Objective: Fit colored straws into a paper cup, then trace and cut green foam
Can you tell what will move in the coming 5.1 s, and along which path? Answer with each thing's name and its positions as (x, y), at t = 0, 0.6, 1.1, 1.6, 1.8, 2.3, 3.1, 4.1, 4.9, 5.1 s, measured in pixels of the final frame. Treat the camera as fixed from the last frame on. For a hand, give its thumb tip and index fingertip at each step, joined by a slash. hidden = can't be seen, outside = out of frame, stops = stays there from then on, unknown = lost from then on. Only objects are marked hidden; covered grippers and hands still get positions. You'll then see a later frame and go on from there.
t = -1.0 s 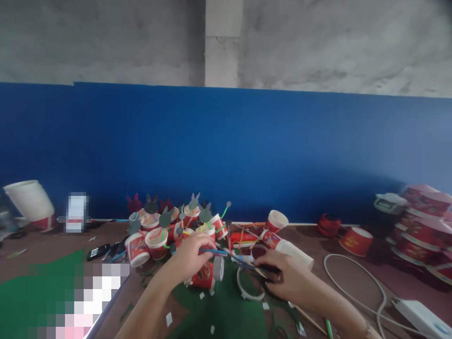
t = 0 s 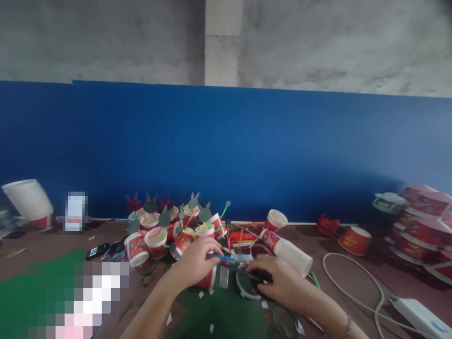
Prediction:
bundle of colored straws: (222, 257) (218, 239) (211, 239) (214, 258) (214, 254) (219, 236) (221, 257) (222, 248) (227, 270) (229, 270)
black-handled scissors: (249, 272) (248, 271) (257, 282) (254, 293) stops
roll of clear tape: (224, 277) (227, 270) (221, 268) stops
left hand: (220, 260)/(224, 260) (217, 243)/(219, 241) (217, 239)/(217, 237) (222, 239)/(220, 239) (221, 237)/(219, 236) (220, 239)/(218, 237) (228, 243)/(226, 243) (228, 241)/(225, 239) (240, 252)/(239, 254) (242, 258)/(241, 259)
right hand: (264, 285)/(247, 275) (258, 287)/(249, 274) (265, 293)/(257, 281) (244, 259)/(239, 263) (231, 241)/(223, 237) (226, 242)/(219, 234) (234, 235)/(233, 241) (230, 237)/(224, 235) (229, 238)/(231, 246) (229, 240)/(236, 252)

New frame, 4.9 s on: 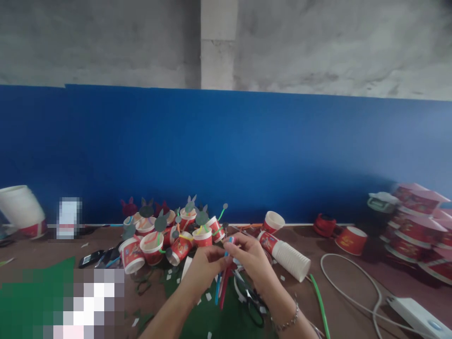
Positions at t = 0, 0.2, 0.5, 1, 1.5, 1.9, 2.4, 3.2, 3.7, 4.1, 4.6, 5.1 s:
bundle of colored straws: (224, 275) (226, 275) (225, 273) (231, 267) (234, 263) (233, 275) (232, 273) (237, 272) (235, 269) (214, 241) (221, 253) (229, 264)
left hand: (237, 257)/(236, 258) (239, 262)/(239, 263) (237, 266)/(237, 264) (241, 281)/(240, 280) (236, 258)/(238, 264) (236, 265)/(240, 259) (232, 262)/(227, 258) (233, 260)/(228, 268) (237, 261)/(234, 270) (216, 237)/(216, 245) (225, 245)/(224, 256) (238, 268)/(234, 277)
right hand: (225, 242)/(228, 250) (225, 244)/(233, 257) (231, 237)/(231, 251) (232, 234)/(230, 244) (239, 230)/(236, 239) (238, 229)/(232, 237) (237, 237)/(229, 246) (228, 246)/(226, 256) (225, 244)/(222, 254) (224, 259)/(223, 255) (237, 238)/(241, 242) (227, 246)/(229, 254)

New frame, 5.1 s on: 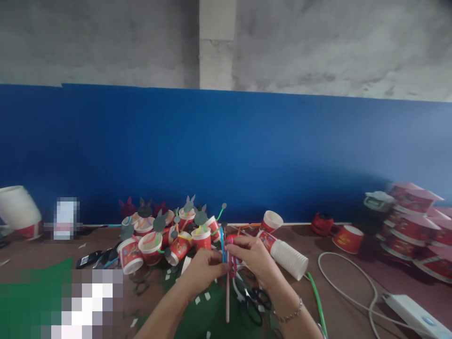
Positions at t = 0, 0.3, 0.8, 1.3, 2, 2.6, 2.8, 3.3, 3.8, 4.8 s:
bundle of colored straws: (227, 264) (229, 266) (230, 265) (228, 261) (231, 265) (226, 267) (228, 270) (203, 256) (204, 258) (235, 261)
red and white paper cup: (187, 267) (187, 267) (187, 267) (187, 267) (187, 267) (187, 267) (187, 267) (192, 281) (193, 266) (202, 261)
left hand: (236, 267)/(233, 276) (239, 270)/(236, 280) (239, 260)/(239, 274) (239, 259)/(237, 276) (232, 259)/(241, 281) (222, 284)/(225, 281) (223, 286)/(225, 281) (185, 274)/(184, 271) (196, 267)/(182, 265) (206, 264)/(198, 254)
right hand: (226, 246)/(228, 253) (225, 249)/(225, 253) (227, 242)/(224, 243) (221, 251)/(221, 263) (227, 248)/(219, 257) (225, 270)/(212, 283) (227, 273)/(214, 287) (204, 260)/(201, 270) (208, 263)/(205, 274) (230, 246)/(229, 253)

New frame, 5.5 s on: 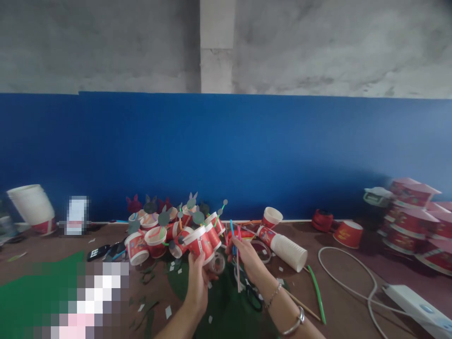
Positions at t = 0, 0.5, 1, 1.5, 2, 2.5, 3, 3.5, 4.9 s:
bundle of colored straws: (235, 250) (259, 234) (240, 242) (233, 251) (228, 257) (222, 256) (239, 271) (232, 261) hidden
red and white paper cup: (200, 246) (221, 253) (228, 263) (219, 261) (220, 261) (224, 262) (235, 275) (223, 266) (233, 273)
left hand: (203, 251)/(203, 246) (225, 266)/(216, 252) (232, 277)/(219, 250) (229, 272)/(219, 251) (226, 273)/(218, 253) (230, 276)/(221, 254) (242, 296)/(227, 256) (230, 278)/(221, 252) (238, 292)/(231, 259)
right hand: (231, 234)/(230, 246) (256, 218)/(250, 225) (233, 239)/(230, 237) (223, 255)/(222, 257) (220, 259)/(217, 263) (227, 244)/(222, 231) (228, 240)/(223, 243) (225, 247)/(226, 259) (232, 259)/(234, 271)

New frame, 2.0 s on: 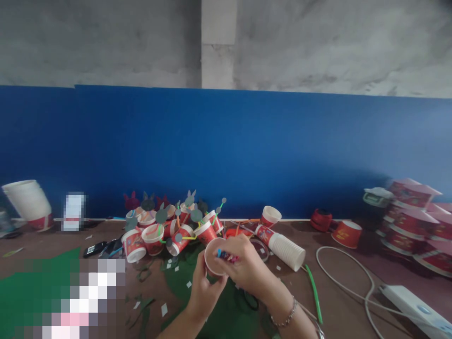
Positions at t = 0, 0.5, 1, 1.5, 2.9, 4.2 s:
bundle of colored straws: (225, 255) (219, 254) (236, 270) (229, 259) hidden hidden
red and white paper cup: (217, 259) (221, 261) (232, 274) (220, 264) (229, 272) (226, 275)
left hand: (223, 271)/(215, 251) (227, 275)/(219, 252) (238, 295)/(224, 255) (227, 276)/(219, 251) (235, 291)/(228, 258) (240, 297)/(232, 262)
right hand: (217, 258)/(214, 261) (224, 242)/(220, 230) (225, 238)/(220, 242) (222, 245)/(223, 257) (230, 258)/(230, 270) unknown

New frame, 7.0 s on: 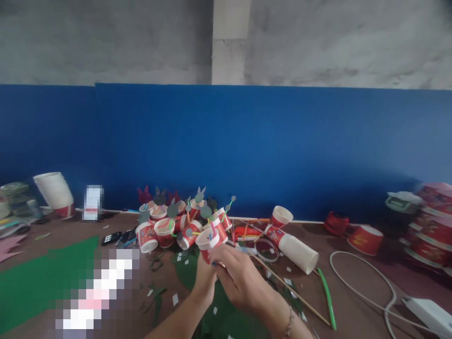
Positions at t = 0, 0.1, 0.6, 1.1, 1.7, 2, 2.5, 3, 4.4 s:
bundle of colored straws: (213, 237) (214, 239) (231, 260) (235, 253) (231, 259) (231, 256) (234, 258) (238, 266) (262, 304)
red and white paper cup: hidden (208, 245) (220, 258) (226, 259) (225, 257) (222, 256) (227, 260) (230, 260) (231, 264)
right hand: (220, 267)/(209, 268) (223, 268)/(214, 267) (246, 268)/(250, 277) (240, 244)/(249, 262) (236, 256)/(230, 258) (235, 254)/(229, 256) (238, 263)/(226, 255) (235, 247)/(233, 241) (236, 255)/(231, 265)

